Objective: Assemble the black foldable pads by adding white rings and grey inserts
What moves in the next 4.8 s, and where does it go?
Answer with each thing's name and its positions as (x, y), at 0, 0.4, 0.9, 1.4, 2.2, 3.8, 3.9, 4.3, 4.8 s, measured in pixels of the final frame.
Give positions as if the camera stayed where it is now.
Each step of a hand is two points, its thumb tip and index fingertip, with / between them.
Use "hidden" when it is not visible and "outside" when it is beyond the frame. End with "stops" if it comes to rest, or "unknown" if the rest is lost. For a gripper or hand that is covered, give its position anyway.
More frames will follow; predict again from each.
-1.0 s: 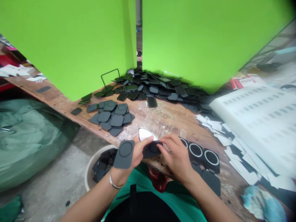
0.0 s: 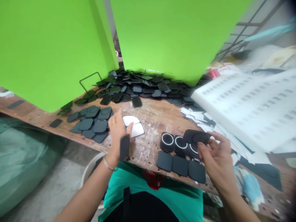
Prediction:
grey insert with embossed circle: (197, 136) (187, 135) (175, 144) (158, 150) (158, 152) (159, 152) (160, 153) (159, 151) (165, 156)
grey insert with embossed circle: (124, 147) (122, 151) (120, 157) (117, 164) (119, 166) (121, 170) (121, 171) (122, 173) (124, 173)
black foldable pad: (166, 152) (168, 144) (151, 150) (142, 160) (144, 163) (146, 162) (146, 162) (146, 161) (149, 169)
left hand: (139, 125)/(139, 119) (166, 158)/(163, 143) (150, 145)/(150, 147) (148, 152)/(150, 147) (150, 156)/(153, 151) (153, 156)/(155, 152) unknown
right hand: (197, 142)/(206, 133) (189, 139)/(196, 132) (177, 140)/(175, 142) (160, 146)/(160, 148) (159, 149)/(160, 151) (163, 149)/(162, 152) (163, 149)/(162, 153) (162, 148)/(171, 148) (166, 138)/(169, 150)

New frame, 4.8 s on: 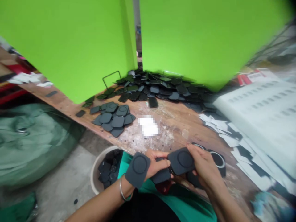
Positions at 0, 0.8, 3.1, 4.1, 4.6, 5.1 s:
grey insert with embossed circle: (138, 170) (107, 134) (138, 158) (145, 164) (158, 169) (173, 194)
black foldable pad: (168, 171) (116, 126) hidden hidden hidden hidden
left hand: (171, 162)/(174, 159) (117, 115)/(114, 109) (162, 146)/(164, 134) (166, 151)/(167, 135) (173, 153)/(178, 138) (177, 134)/(178, 131)
right hand: (185, 143)/(185, 156) (164, 144)/(164, 144) (156, 157)/(148, 158) (161, 152)/(159, 143) (172, 161)/(170, 158) (201, 213)/(191, 215)

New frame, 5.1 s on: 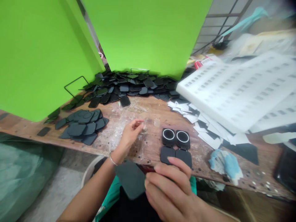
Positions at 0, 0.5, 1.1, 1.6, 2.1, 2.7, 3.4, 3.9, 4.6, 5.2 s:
grey insert with embossed circle: (131, 179) (176, 129) (150, 139) (139, 146) (139, 151) stops
black foldable pad: (168, 146) (156, 142) (132, 147) (130, 159) (130, 162) stops
left hand: (145, 126)/(147, 124) (160, 153)/(160, 144) (136, 142)/(137, 136) (132, 156)/(143, 145) (131, 161)/(143, 150) (132, 161)/(144, 150) (133, 161)/(145, 149) (135, 158)/(146, 149) (136, 156)/(145, 145) (136, 157)/(145, 144)
right hand: (153, 186)/(146, 191) (186, 133)/(188, 138) (157, 136)/(158, 138) (145, 142)/(149, 145) (144, 145)/(148, 148) (144, 146)/(150, 149) (145, 146)/(151, 149) (145, 146)/(152, 150) stops

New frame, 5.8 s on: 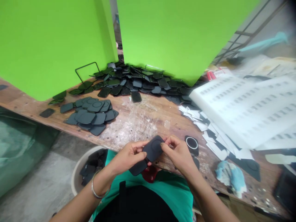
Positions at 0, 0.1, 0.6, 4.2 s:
black foldable pad: (145, 159) (146, 159) (152, 159) hidden
pile of assembled grey pads: (90, 115) (90, 115) (90, 115) (115, 126)
left hand: (150, 154)/(155, 141) (150, 154)/(154, 140) (156, 153)/(157, 142) (122, 120)/(123, 120)
right hand: (161, 143)/(166, 150) (161, 142)/(166, 149) (155, 148)/(160, 135) (124, 124)/(125, 121)

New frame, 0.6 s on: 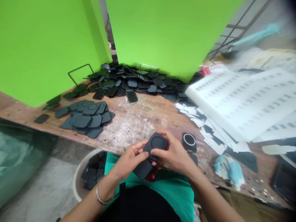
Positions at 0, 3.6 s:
pile of assembled grey pads: (86, 118) (111, 129)
left hand: (152, 153)/(154, 141) (117, 122)/(119, 121)
right hand: (152, 147)/(156, 135) (120, 125)/(121, 122)

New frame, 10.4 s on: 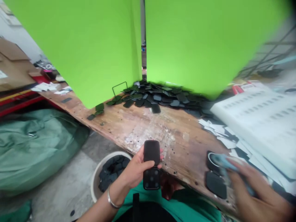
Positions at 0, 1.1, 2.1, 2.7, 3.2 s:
black foldable pad: (152, 165) (148, 180) (145, 180) (143, 181) (139, 181)
blue and white cloth: (228, 164) (144, 156) (141, 155) (136, 167) (155, 146)
left hand: (158, 161)/(156, 144) (156, 172)/(158, 165) (152, 173)/(153, 161) (134, 144)/(150, 149) (127, 146)/(148, 147)
right hand: (229, 175)/(229, 162) (143, 146)/(140, 143) (141, 156)/(137, 150) (136, 167)/(132, 155) (158, 138)/(156, 137)

